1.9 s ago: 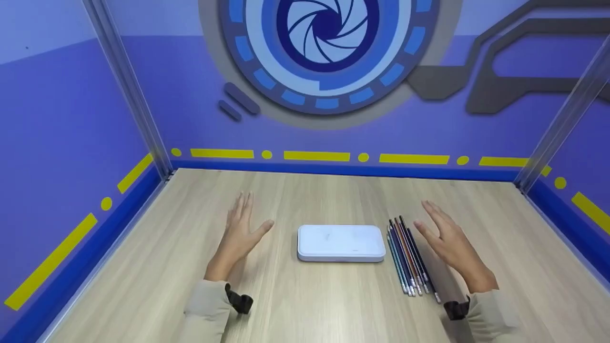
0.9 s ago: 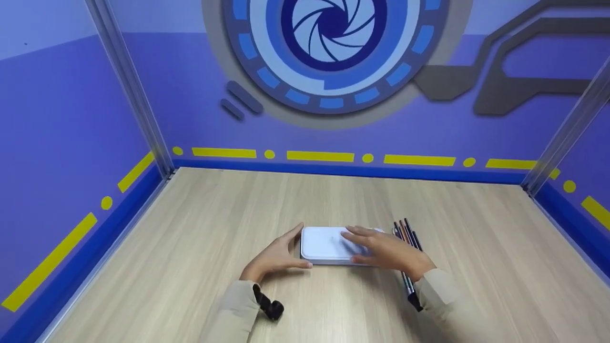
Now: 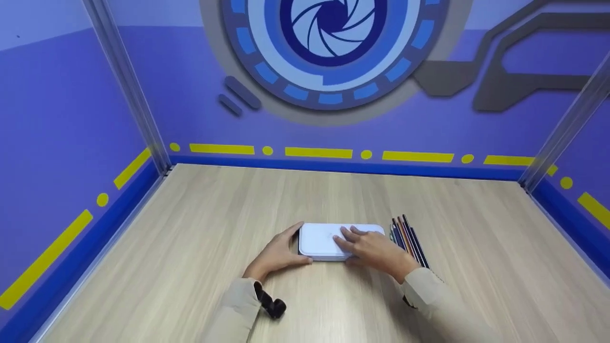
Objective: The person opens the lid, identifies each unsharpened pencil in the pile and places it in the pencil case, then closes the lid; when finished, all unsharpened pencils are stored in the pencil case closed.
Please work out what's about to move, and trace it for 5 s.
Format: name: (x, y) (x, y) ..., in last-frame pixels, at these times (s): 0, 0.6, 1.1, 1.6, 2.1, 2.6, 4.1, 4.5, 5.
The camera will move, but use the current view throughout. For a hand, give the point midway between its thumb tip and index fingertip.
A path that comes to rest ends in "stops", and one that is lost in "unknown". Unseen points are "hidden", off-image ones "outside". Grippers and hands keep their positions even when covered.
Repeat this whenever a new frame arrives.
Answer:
right hand: (343, 253) (344, 252) (345, 251) (345, 252) (354, 246) (371, 243) (377, 221) (380, 214) (382, 216)

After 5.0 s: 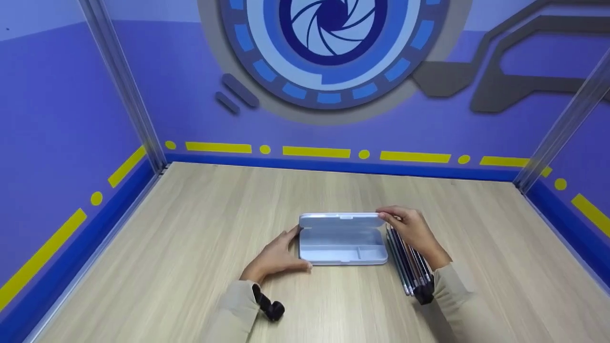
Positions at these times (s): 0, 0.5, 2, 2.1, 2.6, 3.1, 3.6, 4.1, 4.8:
right hand: (381, 216) (381, 211) (379, 202) (379, 203) (382, 202) (389, 207) (407, 231) (424, 255) (427, 259)

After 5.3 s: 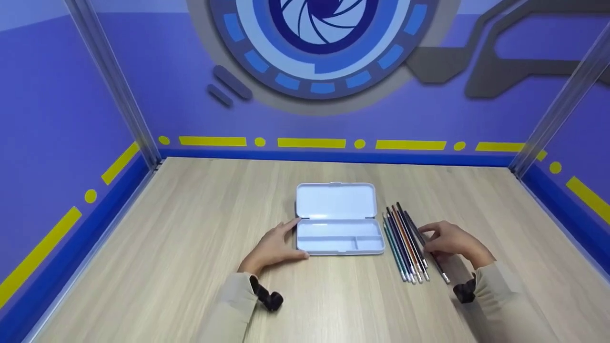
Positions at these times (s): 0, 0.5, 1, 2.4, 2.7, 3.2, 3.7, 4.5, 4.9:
dark navy pencil: (427, 247) (419, 234) (387, 214) (339, 222) (339, 232) stops
right hand: (424, 244) (418, 233) (392, 219) (343, 226) (343, 226) (350, 226) (371, 221) (410, 230) (415, 237)

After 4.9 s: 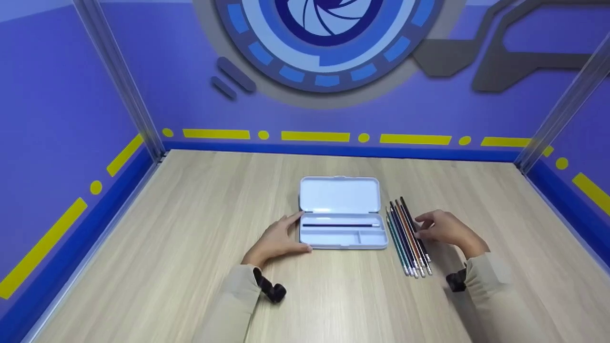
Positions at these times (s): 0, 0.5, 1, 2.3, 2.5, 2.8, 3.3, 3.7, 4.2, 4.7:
black and silver striped pencil: (417, 231) (419, 230) (421, 231) (393, 205) (387, 205) (369, 207) (350, 213) (341, 222) stops
right hand: (418, 231) (422, 236) (424, 237) (402, 213) (395, 213) (378, 214) (360, 218) (357, 216) (374, 216) (403, 216)

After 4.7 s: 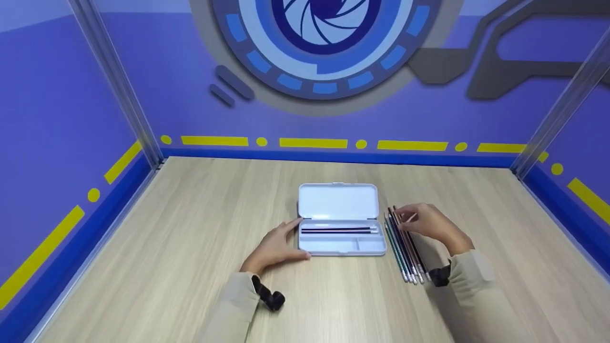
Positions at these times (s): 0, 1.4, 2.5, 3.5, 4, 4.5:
black pencil: (415, 246) (418, 243) (420, 241) (390, 215) (363, 212) (344, 218)
right hand: (400, 223) (416, 241) (417, 239) (391, 217) (364, 216) (343, 221)

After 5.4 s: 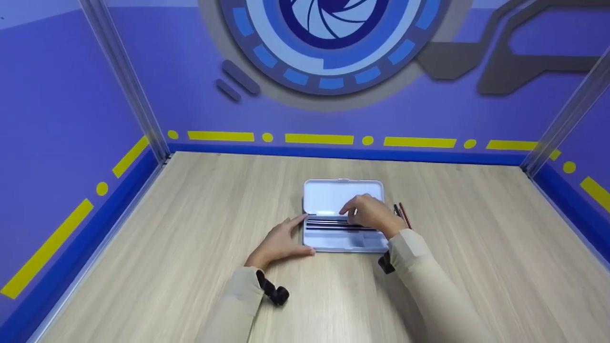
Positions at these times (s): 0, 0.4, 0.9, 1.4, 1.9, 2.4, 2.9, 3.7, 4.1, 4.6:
red pencil: (415, 237) (415, 237) (415, 237) (415, 237) (415, 237) (421, 236) (422, 236) (409, 219) (391, 208) (369, 209)
right hand: (348, 221) (354, 220) (381, 219) (408, 224) (417, 236) (420, 238) (421, 237) (410, 219) (395, 214) (373, 214)

